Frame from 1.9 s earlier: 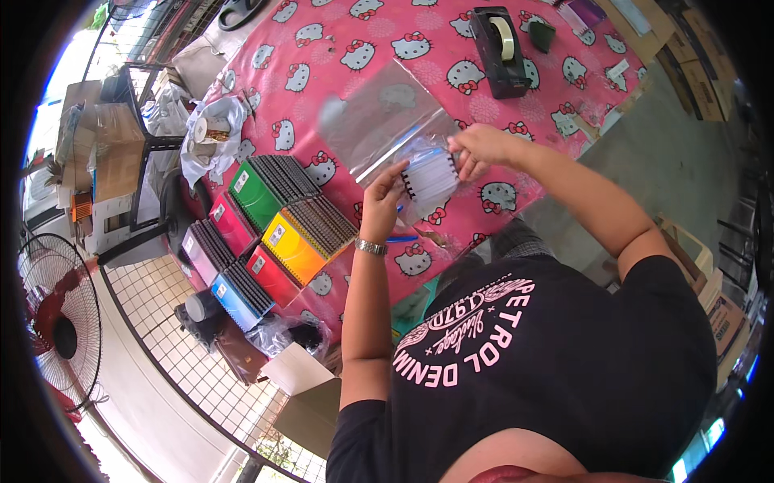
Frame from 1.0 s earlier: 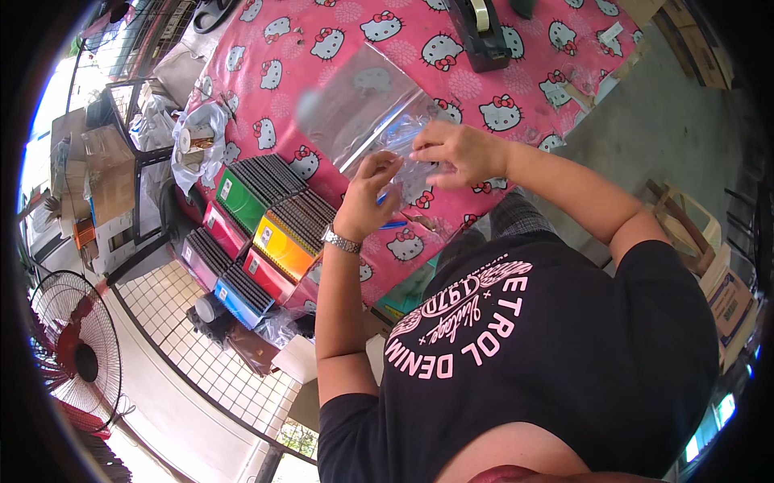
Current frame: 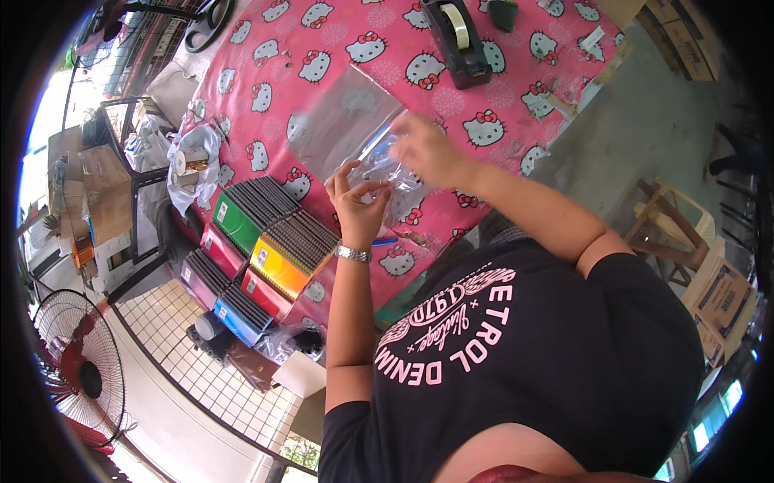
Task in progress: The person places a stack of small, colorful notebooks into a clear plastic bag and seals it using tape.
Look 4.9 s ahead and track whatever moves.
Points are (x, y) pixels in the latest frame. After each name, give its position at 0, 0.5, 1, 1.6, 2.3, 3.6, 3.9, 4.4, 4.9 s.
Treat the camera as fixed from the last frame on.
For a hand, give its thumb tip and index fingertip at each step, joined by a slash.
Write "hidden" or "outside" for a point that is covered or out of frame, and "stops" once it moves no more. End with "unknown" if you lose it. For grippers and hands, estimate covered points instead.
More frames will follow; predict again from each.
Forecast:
plastic-wrapped pack of spiral notebooks: (392, 176) (396, 170) (399, 173) (361, 186) (391, 189) (397, 171) (399, 176) (391, 168) (390, 162)
left hand: (388, 190)/(382, 183) (384, 187)/(377, 169) (383, 180)/(380, 168) (413, 219)/(418, 215) (357, 190)/(356, 186) (377, 169)/(378, 151) (395, 202)/(386, 170) (393, 177)/(380, 175) (383, 175)/(369, 162)
right hand: (395, 154)/(401, 144) (488, 98)/(488, 101) (394, 177)/(391, 143) (388, 202)/(346, 165) (408, 163)/(395, 148) (398, 159)/(391, 150) (426, 180)/(401, 163) (393, 165)/(401, 160) (480, 65)/(480, 73)

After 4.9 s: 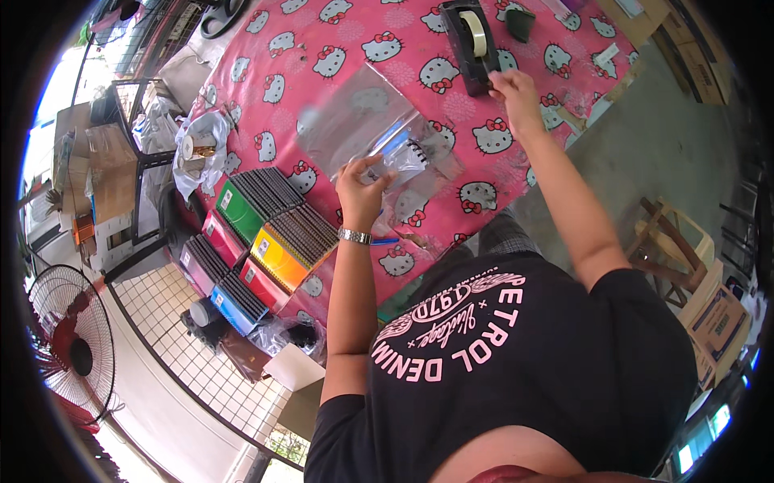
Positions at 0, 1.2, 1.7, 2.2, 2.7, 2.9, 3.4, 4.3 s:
plastic-wrapped pack of spiral notebooks: (398, 162) (407, 167) (409, 160) (410, 159) (422, 155) (480, 99) outside outside
left hand: (390, 175)/(377, 160) (392, 172)/(382, 164) (398, 173)/(387, 161) (406, 181)/(399, 151) (423, 184)/(404, 149) (420, 74)/(428, 55) (405, 151)/(412, 143) (202, 255)/(197, 261)
right hand: (494, 73)/(493, 81) (394, 176)/(394, 160) (401, 150)/(395, 126) (393, 154)/(408, 137) (442, 190)/(421, 132) (490, 121)/(485, 64) outside/(586, 9) (221, 229)/(226, 213)

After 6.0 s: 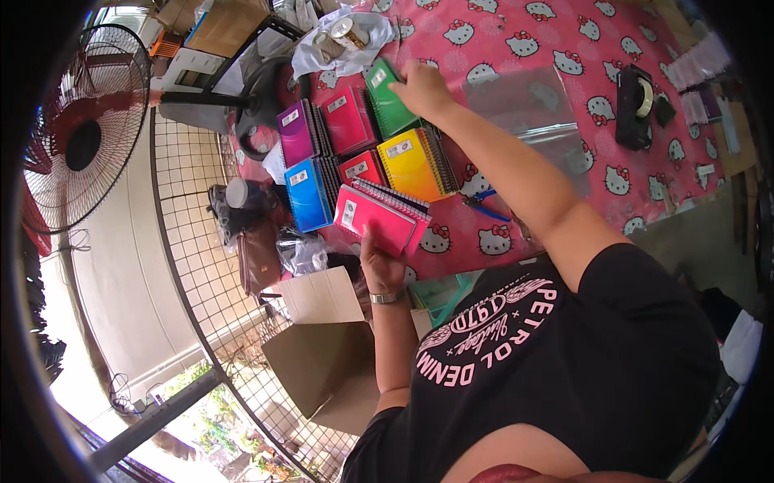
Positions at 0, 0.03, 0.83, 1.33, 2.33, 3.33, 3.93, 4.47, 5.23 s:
stack of colorful spiral notebooks: (382, 217) (383, 219) (406, 265) (405, 271) (490, 228) (545, 172) (538, 127) (526, 128) (530, 126)
clear plastic wrapping sheet: (527, 124) (527, 124) (527, 124) (527, 124) (527, 124) (527, 124) (527, 124) (527, 124) (520, 139)
left hand: (364, 227)/(374, 214) (363, 229)/(375, 215) (370, 262)/(392, 241) (379, 275)/(396, 255) (455, 235)/(455, 215) (540, 194)/(531, 153) (510, 132)/(491, 111) (506, 125)/(492, 117) (477, 202)/(474, 188)
right hand: (388, 86)/(405, 77) (379, 86)/(394, 77) (403, 237)/(392, 234) (336, 184)/(327, 153) (488, 235)/(491, 169) (542, 190)/(552, 151) (542, 118)/(554, 124) (525, 175)/(533, 163) (517, 170)/(519, 164)

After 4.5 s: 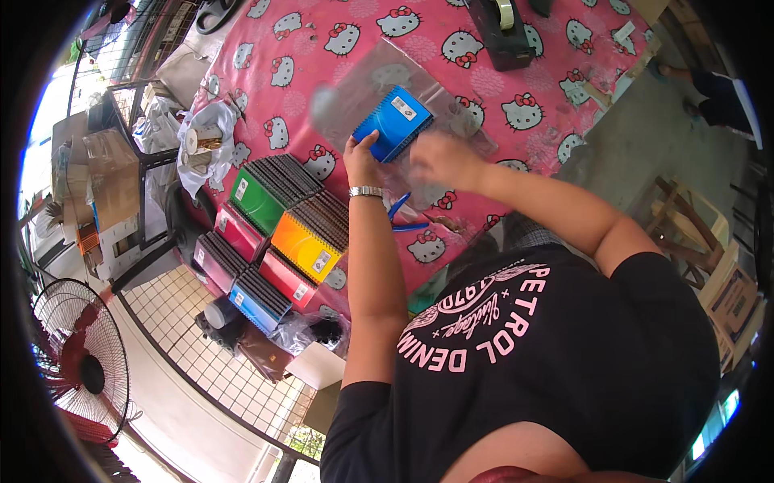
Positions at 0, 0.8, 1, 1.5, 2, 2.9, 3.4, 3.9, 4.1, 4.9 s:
clear plastic wrapping sheet: (399, 127) (398, 135) (400, 127) (405, 119) (398, 118) (390, 123) (394, 116) (399, 108) (400, 110) (394, 123)
left hand: (376, 131)/(363, 126) (395, 217)/(383, 207) (399, 166)/(380, 151) (431, 158)/(402, 134) (445, 151)/(412, 123) (364, 132)/(356, 118) (385, 135)/(373, 115) (387, 132)/(382, 137) (392, 135)/(381, 136) (395, 154)/(383, 128)
right hand: (419, 171)/(422, 152) (410, 169)/(410, 161) (400, 178)/(394, 166) (426, 90)/(417, 81) (360, 81)/(359, 77) (398, 124)/(396, 124) (411, 92)/(401, 87) (386, 176)/(381, 132) (410, 156)/(402, 119) (464, 98)/(470, 96)

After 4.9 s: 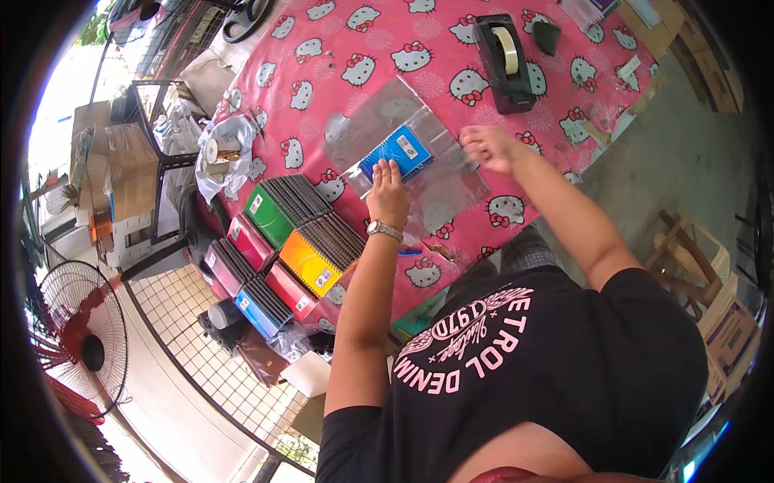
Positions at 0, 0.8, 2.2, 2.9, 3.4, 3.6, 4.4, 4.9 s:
stack of colorful spiral notebooks: (397, 156) (398, 155) (432, 202) (435, 194) (435, 192) (433, 199) (404, 225) (430, 196)
clear plastic wrapping sheet: (399, 155) (398, 155) (432, 199) (432, 194) (432, 192) (431, 199) (404, 224) (429, 195)
left hand: (399, 184)/(389, 159) (430, 182)/(406, 155) (425, 215)/(426, 196) (422, 216)/(413, 212) (426, 211)/(415, 193) (424, 211)/(412, 195) (449, 252)/(450, 245) (420, 202)/(402, 182)
right hand: (464, 135)/(470, 134) (402, 145)/(398, 127) (447, 212)/(440, 200) (467, 129)/(471, 125) (513, 126)/(514, 125) (422, 192)/(426, 186) (429, 232)/(387, 199) (435, 193)/(442, 167)

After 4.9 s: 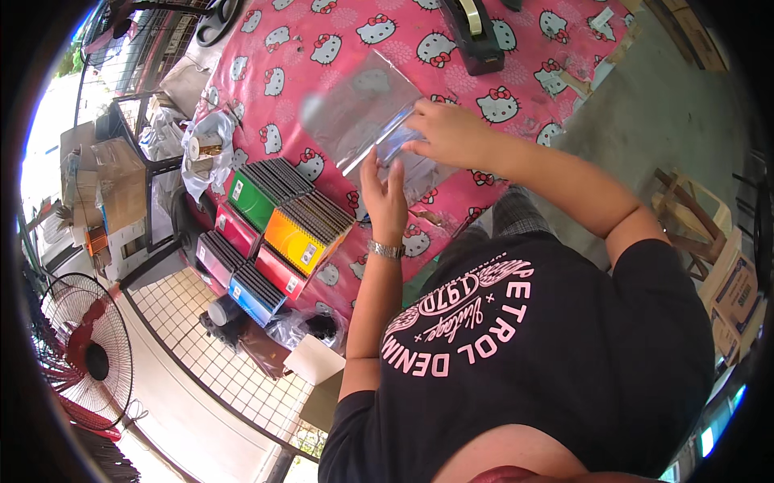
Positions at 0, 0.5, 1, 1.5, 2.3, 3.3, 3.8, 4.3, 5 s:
stack of colorful spiral notebooks: (405, 157) (410, 162) (407, 151) (406, 152) (408, 150) (408, 148) outside outside outside
clear plastic wrapping sheet: (405, 157) (410, 162) (407, 151) (406, 152) (408, 150) (408, 148) outside outside outside
pink spiral notebook: (235, 231) (235, 231) (235, 231) (235, 231) (235, 231) (235, 231) (235, 231) (235, 231) (233, 210)
left hand: (396, 164)/(378, 149) (387, 182)/(391, 156) (395, 169)/(391, 151) (409, 188)/(407, 169) (403, 166)/(385, 155) (412, 180)/(388, 149) (374, 165)/(366, 150) (207, 294)/(204, 293) (225, 246)/(213, 248)
right hand: (409, 153)/(414, 127) (425, 152)/(399, 140) (414, 155)/(404, 148) (433, 176)/(423, 165) (496, 54)/(495, 57) (425, 168)/(397, 135) outside (314, 49)/(300, 38) (225, 206)/(225, 191)

